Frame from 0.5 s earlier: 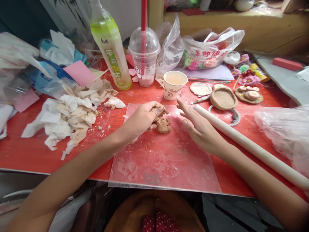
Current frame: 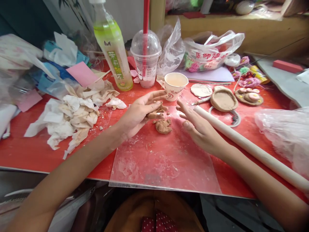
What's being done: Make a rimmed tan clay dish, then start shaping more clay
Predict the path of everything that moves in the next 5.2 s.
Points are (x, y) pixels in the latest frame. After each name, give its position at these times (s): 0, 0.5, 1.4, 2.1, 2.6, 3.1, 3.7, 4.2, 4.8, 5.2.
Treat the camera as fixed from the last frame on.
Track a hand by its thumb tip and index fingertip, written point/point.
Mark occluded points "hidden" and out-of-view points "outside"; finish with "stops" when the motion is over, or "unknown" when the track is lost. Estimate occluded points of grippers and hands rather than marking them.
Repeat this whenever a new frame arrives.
kneaded tan clay lump: (154, 111) (143, 121) (198, 120) (184, 144) (193, 132) (201, 121) hidden hidden (185, 134) (187, 133)
left hand: (162, 103)/(168, 96) (159, 94)/(143, 117) (172, 117)/(180, 86) (184, 143)/(183, 130) (141, 81)/(131, 113) (173, 113)/(183, 83) (162, 106)/(177, 97) (173, 122)/(160, 132) (189, 142)/(202, 107) (175, 121)/(185, 96)
right hand: (180, 122)/(177, 98) (178, 123)/(174, 99) (201, 100)/(194, 115) (204, 107)/(174, 135) (216, 93)/(177, 101) (202, 103)/(194, 109) (197, 108)/(219, 138) unknown

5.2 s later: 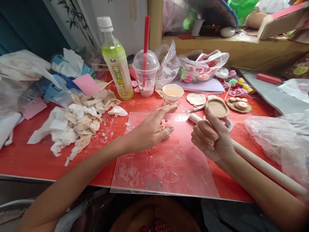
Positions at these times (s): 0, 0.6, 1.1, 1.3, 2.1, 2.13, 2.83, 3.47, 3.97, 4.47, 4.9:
kneaded tan clay lump: (184, 138) (186, 136) (188, 135) hidden hidden hidden (200, 133) (161, 124) hidden hidden hidden
left hand: (173, 128)/(181, 106) (173, 127)/(167, 134) (187, 145)/(190, 120) (177, 132)/(182, 102) (155, 119)/(147, 139) (154, 117)/(146, 139) (172, 128)/(177, 103) (176, 128)/(166, 123) (183, 144)/(180, 105) (174, 136)/(162, 142) (170, 134)/(176, 132)
right hand: (208, 105)/(213, 136) (194, 117)/(163, 137) (193, 113)/(175, 121) (198, 112)/(203, 126) (190, 120)/(154, 135) (189, 120)/(154, 135) (201, 111)/(198, 131) (190, 119)/(155, 133) (195, 115)/(214, 141) (195, 123)/(155, 155) (218, 100)/(211, 110)

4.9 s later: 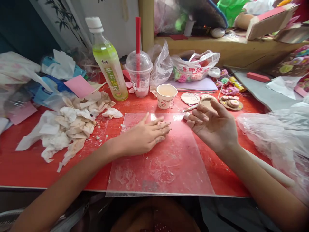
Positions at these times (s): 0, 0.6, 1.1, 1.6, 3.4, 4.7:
rimmed tan clay dish: (209, 104) (209, 104) (213, 107) (211, 107) (212, 106) (217, 97)
left hand: (165, 134)/(171, 132) (159, 119)/(166, 113) (210, 98)/(208, 97) (217, 97)/(213, 92) (230, 95)/(220, 100) (221, 75)/(219, 84)
right hand: (210, 99)/(204, 109) (225, 98)/(221, 101) (220, 98)/(215, 104) (228, 97)/(225, 100) (235, 89)/(224, 95) (267, 75)/(239, 84)

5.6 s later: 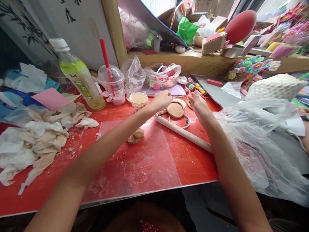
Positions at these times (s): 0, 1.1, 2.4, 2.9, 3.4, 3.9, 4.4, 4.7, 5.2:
kneaded tan clay lump: (139, 133) (135, 130) (136, 140) (134, 141) (135, 138) (136, 141) (137, 142) (136, 129) (117, 119)
left hand: (171, 100)/(174, 97) (126, 138)/(131, 120) (127, 142)/(135, 132) (126, 138)/(132, 137) (124, 136)/(128, 136) (118, 144)/(123, 147) (123, 139)/(120, 147) (123, 135)/(129, 123) (114, 125)/(113, 111)
right hand: (191, 91)/(186, 93) (125, 132)/(119, 133) (126, 139)/(127, 144) (123, 137)/(118, 143) (121, 146)/(123, 141) (122, 148)/(127, 152) (122, 146)/(127, 153) (127, 133)/(125, 127) (147, 110)/(133, 121)

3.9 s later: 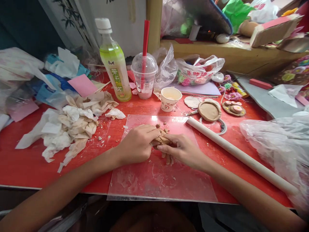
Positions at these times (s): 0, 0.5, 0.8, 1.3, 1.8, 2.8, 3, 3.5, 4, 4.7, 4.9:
kneaded tan clay lump: (162, 139) (163, 140) (163, 126) (146, 113) (147, 118) (136, 124) (136, 124) (144, 120) (148, 123) (146, 118) (149, 116)
left hand: (149, 141)/(154, 145) (155, 136)/(153, 145) (157, 133)/(163, 120) (149, 120)/(151, 106) (150, 121)/(151, 122) (139, 129)/(143, 128) (144, 131)/(140, 133) (145, 128)/(155, 108) (151, 119)/(158, 118) (155, 128)/(154, 110) (157, 129)/(154, 108)
right hand: (156, 147)/(159, 151) (159, 146)/(161, 153) (164, 132)/(158, 124) (186, 108)/(167, 119) (179, 114)/(170, 121) (179, 116)/(171, 122) stops

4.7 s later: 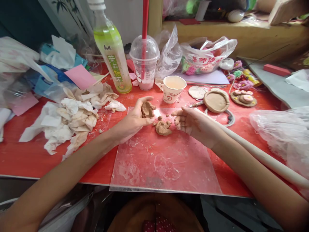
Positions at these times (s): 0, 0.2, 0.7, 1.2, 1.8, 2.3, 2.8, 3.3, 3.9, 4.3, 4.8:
kneaded tan clay lump: (147, 110) (150, 108) (142, 116) (139, 113) (144, 119) hidden hidden hidden hidden hidden hidden
flattened tan clay lump: (163, 128) (163, 128) (163, 128) (163, 128) (169, 117) (171, 119) (170, 125) (166, 122) (163, 126) (163, 126) (168, 119)
left hand: (157, 119)/(155, 100) (158, 121)/(155, 98) (148, 124)/(150, 122) (141, 120)/(146, 119) (140, 122)/(153, 117) (154, 119)/(157, 108) (167, 131)/(160, 124) (165, 127)/(162, 118) (161, 123)/(153, 131) (159, 124)/(152, 131) (167, 128)/(164, 116)
right hand: (181, 107)/(174, 115) (180, 107)/(174, 116) (180, 108)/(173, 116) (167, 121)/(164, 115) (174, 116)/(167, 112) (174, 114)/(170, 118) (170, 121)/(167, 124) (171, 117)/(162, 110) (165, 124)/(156, 127) (162, 131)/(156, 131) (168, 123)/(159, 115)

